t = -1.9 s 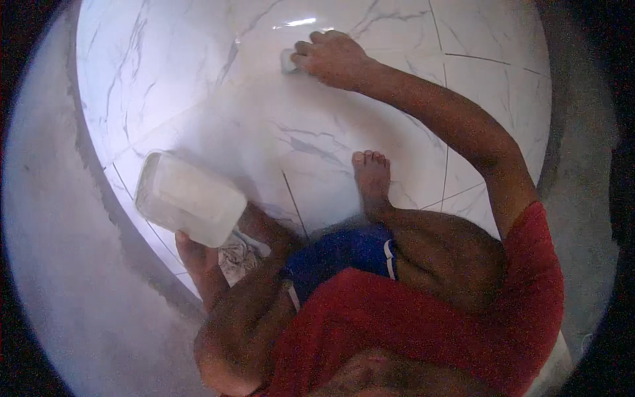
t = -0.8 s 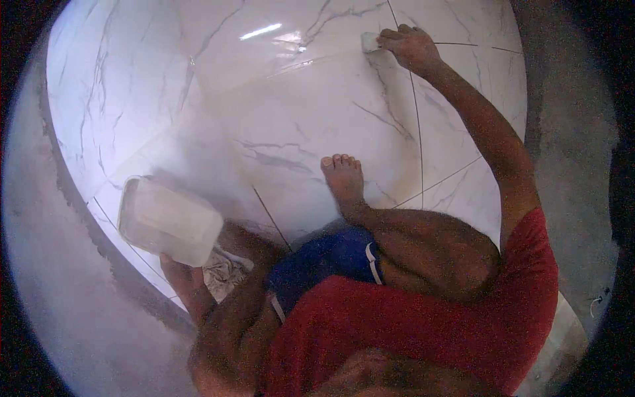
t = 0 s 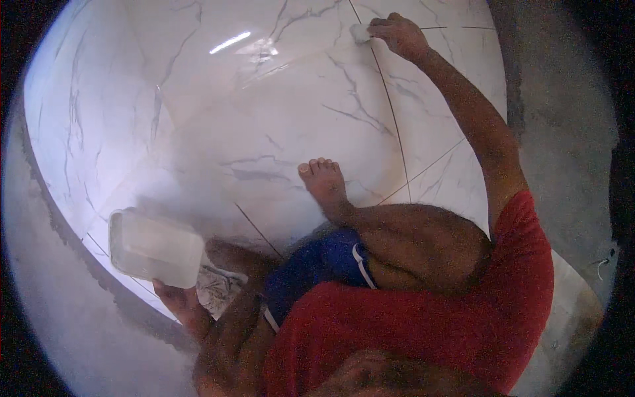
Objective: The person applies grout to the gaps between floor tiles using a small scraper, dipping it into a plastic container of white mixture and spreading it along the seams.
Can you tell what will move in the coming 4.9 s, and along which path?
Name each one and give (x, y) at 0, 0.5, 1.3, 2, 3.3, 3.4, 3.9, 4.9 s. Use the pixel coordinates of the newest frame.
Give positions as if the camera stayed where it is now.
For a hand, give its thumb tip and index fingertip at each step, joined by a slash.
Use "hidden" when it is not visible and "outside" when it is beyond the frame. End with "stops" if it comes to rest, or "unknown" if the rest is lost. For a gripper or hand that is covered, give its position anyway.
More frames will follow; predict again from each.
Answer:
small white scraper: (360, 33) (369, 33) (376, 40) (353, 44) (379, 38) (377, 37) (370, 35) (373, 45)
left hand: (172, 276)/(157, 263) (153, 279)/(156, 257) (154, 281)/(157, 259) (180, 276)/(152, 267) (168, 274)/(152, 261) (164, 276)/(152, 260) (178, 273)/(156, 261) (155, 274)/(154, 257)
right hand: (383, 35)/(371, 30) (387, 34)/(378, 29) (393, 43)/(389, 38) (376, 50)/(364, 42) (394, 43)/(390, 36) (395, 42)/(391, 35) (384, 41)/(383, 36) (390, 52)/(388, 46)

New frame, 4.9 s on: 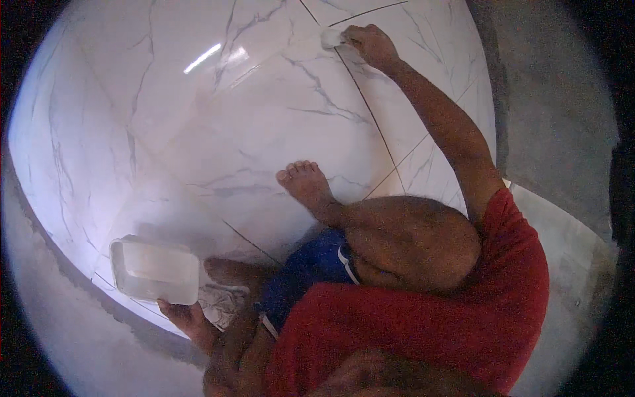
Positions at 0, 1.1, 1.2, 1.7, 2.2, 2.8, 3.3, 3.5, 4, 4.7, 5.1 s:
small white scraper: (331, 39) (337, 31) (331, 30) (336, 34) (204, 122) (215, 110) (213, 109) (167, 144) (242, 93) (170, 141) (251, 80)
rectangular plastic grout container: (155, 270) (156, 272) (157, 273) (159, 271) (165, 271) stops
left hand: (162, 298)/(159, 283) (162, 300)/(160, 280) (159, 302)/(160, 280) (159, 302)/(162, 277) (176, 296)/(166, 281) (169, 297)/(171, 281) (168, 307)/(166, 283) stops
right hand: (351, 42)/(347, 36) (351, 37)/(353, 33) (344, 35)/(349, 33) (345, 42)/(352, 43) (226, 120)/(215, 114) (244, 105)/(227, 105) (241, 99)/(224, 99) (191, 131)/(175, 136) (266, 81)/(252, 81) (194, 128)/(181, 130) (280, 70)/(262, 72)

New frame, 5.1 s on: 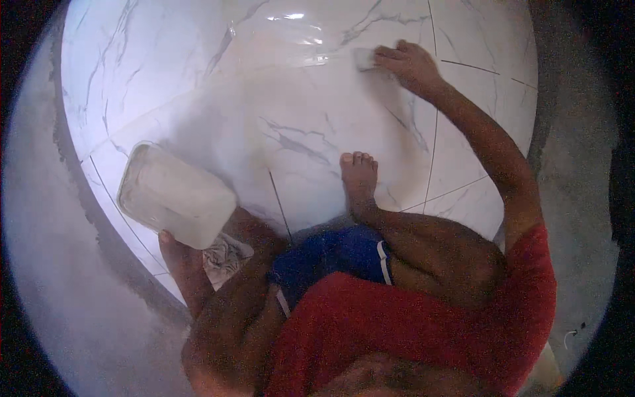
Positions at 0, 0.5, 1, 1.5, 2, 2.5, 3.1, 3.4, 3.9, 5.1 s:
small white scraper: (364, 59) (249, 50) (255, 58) (378, 34) (213, 51) (259, 25) (246, 65) outside (263, 64) (244, 155)
rectangular plastic grout container: (177, 195) (177, 193) (181, 191) (178, 190) (182, 190) (182, 172) (175, 167) (175, 163) (178, 163) (174, 172)
left hand: (161, 232)/(169, 206) (162, 230)/(173, 204) (163, 232)/(176, 205) (161, 233)/(173, 206) (164, 230)/(175, 208) (162, 211)/(176, 190) (158, 198)/(172, 181) (159, 194)/(170, 176) (165, 194)/(174, 177) (161, 206)/(173, 192)
right hand: (394, 67)/(378, 58) (282, 54)/(262, 46) (288, 62)/(270, 53) (398, 42)/(384, 32) (241, 50)/(231, 47) (282, 31)/(277, 21) (266, 76)/(264, 66) (256, 2)/outside (290, 77)/(285, 60) (275, 168)/(253, 158)

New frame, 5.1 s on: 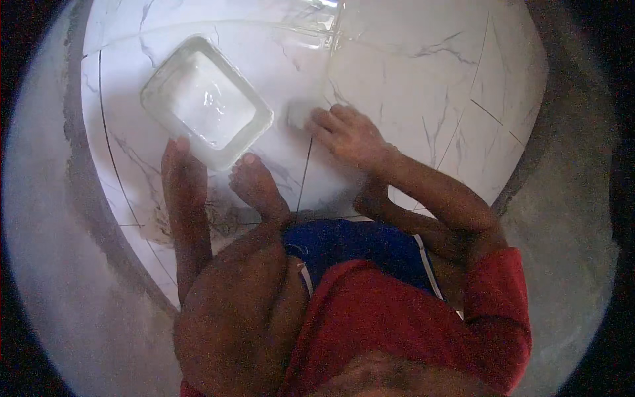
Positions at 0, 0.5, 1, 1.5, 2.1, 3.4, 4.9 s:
small white scraper: (303, 114) (329, 120) (326, 94) (315, 119) (315, 82) (327, 13) outside
right hand: (329, 139)/(313, 121) (353, 146)/(340, 130) (353, 111)/(340, 96) (345, 130)/(327, 124) (345, 89)/(329, 84) (355, 18)/(341, 19) outside

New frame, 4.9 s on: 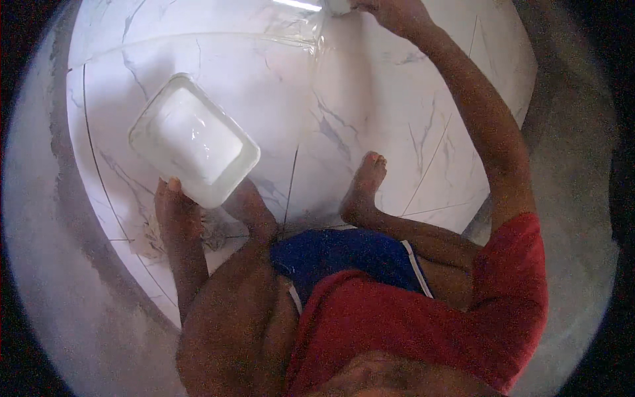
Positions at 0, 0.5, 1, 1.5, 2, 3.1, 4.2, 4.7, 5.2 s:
small white scraper: (338, 6) (335, 6) (362, 49) (312, 128) (305, 26) (209, 13) (302, 9) outside outside
rectangular plastic grout container: (195, 140) (197, 136) (202, 127) (201, 123) (198, 130) (202, 135) (206, 142) (211, 139) (197, 140)
left hand: (171, 177)/(180, 163) (167, 176)/(180, 159) (166, 163)/(182, 145) (167, 160)/(181, 145) (168, 164)/(182, 157) (181, 176)/(190, 146) (189, 187)/(186, 170) (196, 188)/(198, 168) (180, 190)/(194, 163)
right hand: (358, 6)/(354, 3) (352, 22)/(355, 19) (369, 75)/(374, 64) (320, 152)/(330, 134) (328, 38)/(332, 26) (241, 18)/(235, 4) (335, 16)/(326, 5) outside outside

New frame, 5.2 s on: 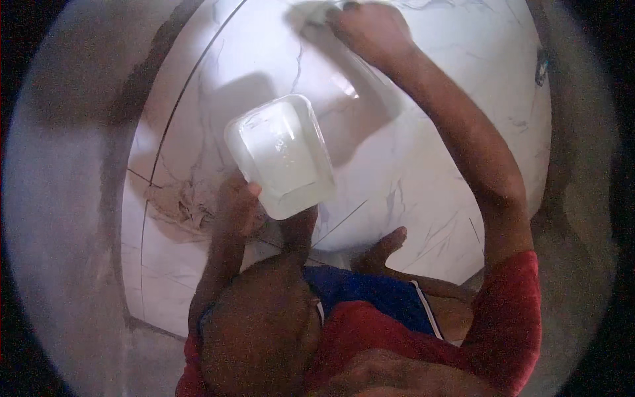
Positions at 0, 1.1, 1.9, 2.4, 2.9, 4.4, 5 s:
small white scraper: (319, 17) (379, 73) outside outside outside outside hidden
rectangular plastic grout container: (280, 157) (288, 152) (295, 149) (295, 144) (276, 137) (275, 131) (271, 132)
left hand: (254, 188)/(261, 167) (261, 178)/(269, 158) (273, 176)/(276, 155) (271, 168)/(279, 146) (252, 158)/(254, 143) (246, 154)/(256, 131) (242, 152)/(251, 133)
right hand: (340, 31)/(342, 26) (398, 95)/(395, 80) outside outside outside outside outside

